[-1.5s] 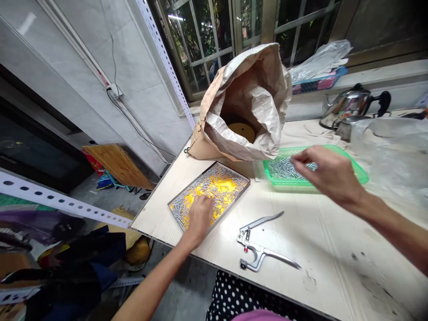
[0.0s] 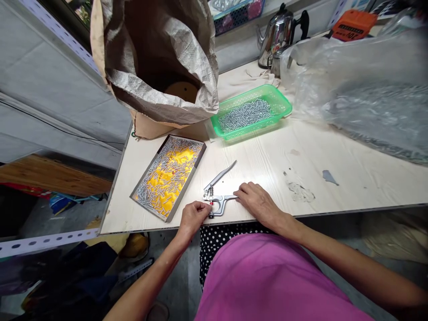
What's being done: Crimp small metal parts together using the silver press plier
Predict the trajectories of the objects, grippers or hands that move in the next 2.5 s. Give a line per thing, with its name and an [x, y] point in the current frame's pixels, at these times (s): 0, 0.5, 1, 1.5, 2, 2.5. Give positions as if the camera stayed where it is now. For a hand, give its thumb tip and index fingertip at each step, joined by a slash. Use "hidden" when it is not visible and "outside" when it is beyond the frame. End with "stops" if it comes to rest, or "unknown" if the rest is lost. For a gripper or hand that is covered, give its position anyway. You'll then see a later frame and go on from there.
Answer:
silver press plier: [220, 195] [220, 199] [219, 199] [219, 199] [230, 196] [232, 197]
left hand: [213, 205]/[211, 211] [216, 212]/[212, 219] [215, 213]/[212, 220] [213, 212]/[210, 220] [234, 205]/[232, 181] [236, 200]/[230, 197]
right hand: [239, 197]/[238, 199] [238, 211]/[226, 182] [238, 205]/[223, 176] [236, 202]/[232, 187] [240, 205]/[233, 186] [240, 195]/[241, 197]

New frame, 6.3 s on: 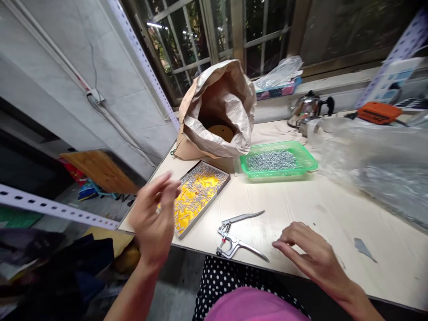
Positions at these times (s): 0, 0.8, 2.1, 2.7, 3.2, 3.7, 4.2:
small metal pin: hidden hidden hidden [224, 241] [225, 240] [244, 207] [221, 201]
left hand: [173, 186]/[170, 175] [195, 188]/[196, 192] [212, 230]/[214, 226] [226, 242]/[219, 248] [229, 238]/[221, 242] [251, 201]/[244, 205] [221, 202]/[221, 206]
right hand: [283, 248]/[288, 253] [254, 240]/[255, 245] [253, 251]/[248, 210] [254, 255]/[246, 215] [255, 254]/[247, 216] stops

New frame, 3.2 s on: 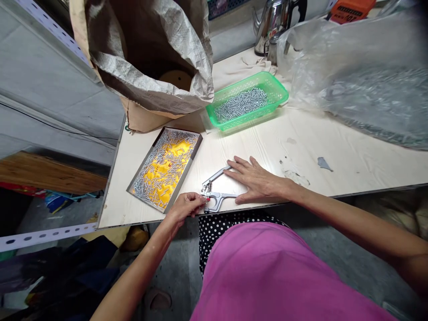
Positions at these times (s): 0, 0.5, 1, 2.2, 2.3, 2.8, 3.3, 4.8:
small metal pin: [207, 202] [215, 165] [192, 167] [199, 198] [202, 198] [207, 202] [206, 204] hidden
left hand: [209, 198]/[204, 204] [221, 156]/[216, 163] [192, 168]/[193, 172] [198, 200]/[200, 200] [204, 199]/[203, 202] [211, 199]/[206, 206] [214, 204]/[207, 209] [213, 199]/[210, 196]
right hand: [237, 202]/[224, 172] [235, 203]/[223, 173] [234, 202]/[225, 173] [232, 201]/[226, 178] [232, 201]/[226, 179] [229, 197]/[234, 197] [229, 192]/[231, 196] [231, 195]/[220, 176]

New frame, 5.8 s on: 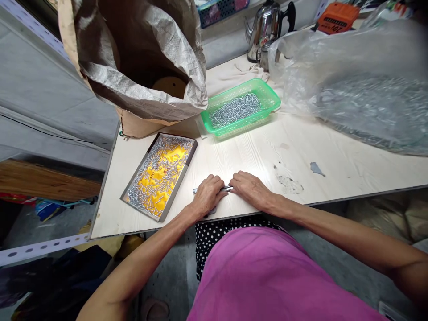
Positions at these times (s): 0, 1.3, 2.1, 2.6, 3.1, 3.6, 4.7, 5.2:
silver press plier: [225, 190] [211, 187] [209, 196] stops
small metal pin: hidden hidden hidden hidden hidden [161, 179] [202, 209] [204, 213]
left hand: [229, 192]/[223, 194] [249, 226]/[239, 200] [162, 186]/[166, 184] [165, 174]/[168, 180] [165, 173]/[167, 177] [164, 177]/[164, 182] [208, 207]/[201, 214] [210, 211]/[200, 219]
right hand: [231, 189]/[234, 191] [202, 212]/[202, 213] [216, 113]/[216, 103] [224, 184]/[222, 186] [222, 194]/[219, 197] [227, 198]/[223, 197] [230, 198]/[229, 200] [230, 206]/[217, 177]

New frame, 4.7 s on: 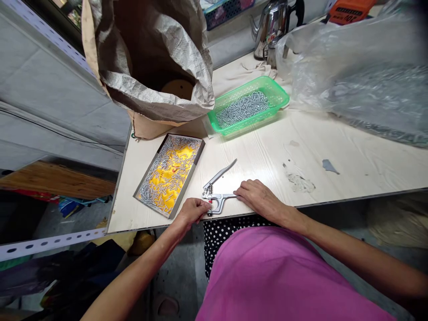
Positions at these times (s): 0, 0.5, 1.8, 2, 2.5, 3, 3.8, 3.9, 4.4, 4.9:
silver press plier: [219, 193] [219, 195] [233, 193] [234, 192] [231, 187] [214, 195] [215, 190] [219, 204] [215, 198] [216, 198]
small metal pin: [211, 206] [212, 210] hidden hidden hidden hidden hidden [187, 202] hidden hidden
left hand: [216, 204]/[210, 211] [218, 208]/[209, 216] [234, 204]/[233, 180] [239, 202]/[234, 185] [234, 189]/[228, 190] [254, 216]/[248, 195] [262, 220]/[251, 195] [265, 223]/[254, 195] [168, 180]/[172, 181] [174, 172]/[178, 177]
right hand: [238, 195]/[237, 197] [238, 203]/[225, 175] [245, 203]/[235, 179] [245, 199]/[240, 185] [236, 186]/[239, 187] [232, 172]/[233, 169] [197, 210]/[200, 209] [191, 197]/[192, 197] [221, 128]/[219, 123] [234, 190]/[233, 193]

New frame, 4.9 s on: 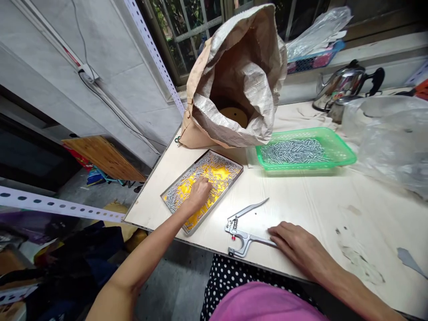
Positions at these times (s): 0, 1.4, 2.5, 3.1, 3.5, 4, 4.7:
silver press plier: [246, 233] [248, 230] [245, 228] [260, 230] [261, 227] [241, 236] [256, 211]
left hand: [209, 187]/[210, 192] [247, 247]/[233, 247] [242, 239]/[238, 237] [267, 240]/[265, 221] [266, 234]/[262, 223] [302, 292]/[287, 253] [301, 268]/[297, 233]
right hand: [274, 234]/[269, 236] [269, 246]/[267, 232] [264, 238]/[264, 222] [275, 236]/[275, 227] [273, 229]/[274, 227] [250, 235]/[244, 233] unknown

